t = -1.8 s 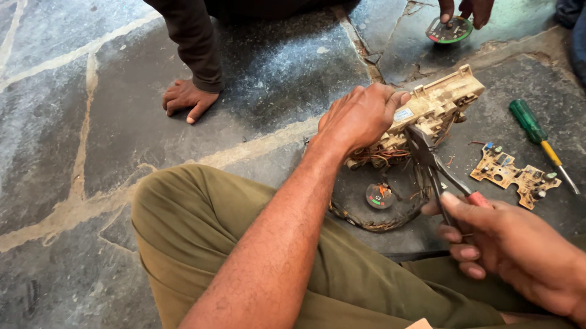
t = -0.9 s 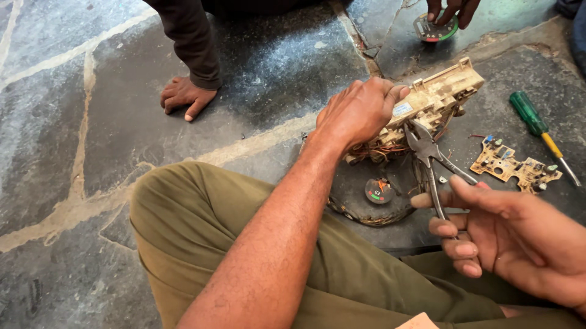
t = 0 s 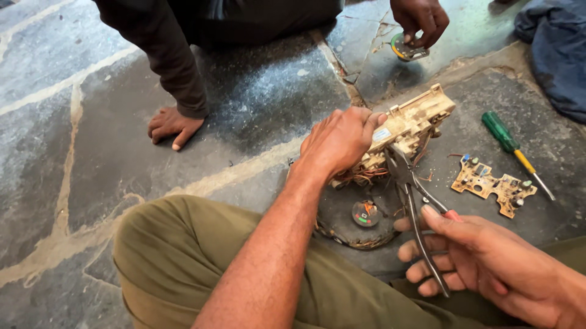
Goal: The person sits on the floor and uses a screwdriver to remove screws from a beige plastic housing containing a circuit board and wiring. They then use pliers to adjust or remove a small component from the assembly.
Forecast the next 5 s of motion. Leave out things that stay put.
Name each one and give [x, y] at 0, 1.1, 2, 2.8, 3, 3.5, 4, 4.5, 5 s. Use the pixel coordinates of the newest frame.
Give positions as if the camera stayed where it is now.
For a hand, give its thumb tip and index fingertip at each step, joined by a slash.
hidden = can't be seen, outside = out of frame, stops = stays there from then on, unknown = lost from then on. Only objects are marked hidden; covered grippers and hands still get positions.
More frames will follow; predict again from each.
metal pliers with red grip: [414, 194] [420, 190] [425, 181] [428, 180] [424, 183] [428, 184] [421, 183] [426, 183] [419, 183]
right hand: [429, 213]/[412, 232] [440, 206]/[418, 226] [448, 207]/[439, 223] [435, 213]/[443, 236] [447, 200]/[423, 222] [436, 216]/[448, 233] [447, 197]/[419, 221] [434, 216]/[454, 232] [440, 194]/[407, 219]

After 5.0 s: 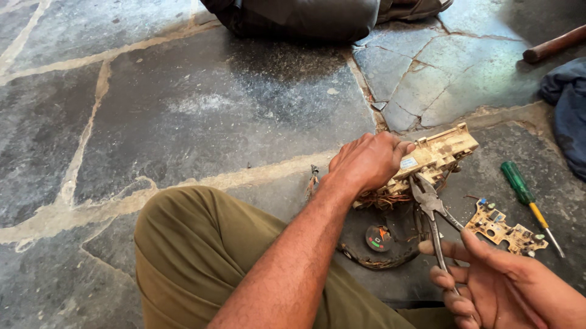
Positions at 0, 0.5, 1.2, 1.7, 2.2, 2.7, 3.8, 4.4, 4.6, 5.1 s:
metal pliers with red grip: [438, 219] [439, 217] [436, 219] [435, 218] [436, 216] [435, 217] [443, 216] [436, 275] stops
beige plastic housing with wiring: [418, 165] [418, 162] [418, 165] [417, 162] [417, 163] [416, 162] [415, 165] [409, 161] [406, 156] [406, 157]
left hand: [410, 145]/[401, 152] [423, 162]/[398, 147] [424, 170]/[402, 148] [425, 167]/[404, 145] [424, 167]/[404, 144] [422, 165]/[410, 145] [404, 146]/[400, 147] [400, 139]/[393, 142] [397, 138]/[389, 138] [397, 137]/[391, 137]
right hand: [459, 234]/[420, 253] [462, 237]/[424, 254] [457, 246]/[429, 260] [450, 242]/[430, 254] [443, 250]/[441, 263] [444, 246]/[441, 260] [454, 261]/[468, 252] [439, 192]/[452, 181] [407, 165]/[418, 158] [406, 168]/[417, 168]

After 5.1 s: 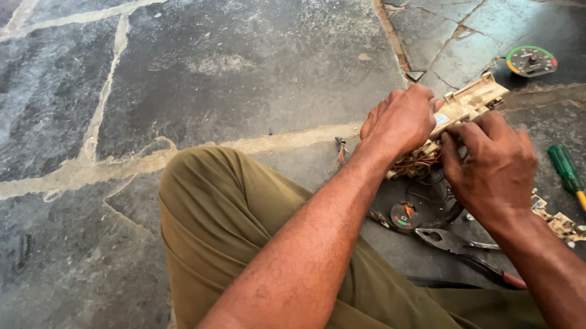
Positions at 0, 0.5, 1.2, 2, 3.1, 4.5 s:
metal pliers with red grip: [465, 249] [465, 249] [465, 249] [465, 249] [465, 249] [546, 213]
beige plastic housing with wiring: [446, 125] [445, 126] [446, 126] [447, 125] [446, 126] [454, 134]
left hand: [440, 102]/[431, 103] [439, 105]/[430, 106] [442, 104]/[430, 108] [443, 104]/[432, 109] [443, 103]/[433, 107] [447, 146]/[455, 113]
right hand: [445, 137]/[457, 138] [445, 139]/[457, 136] [446, 139]/[457, 135] [447, 140]/[455, 136] [446, 143]/[459, 135] [554, 245]/[539, 231]

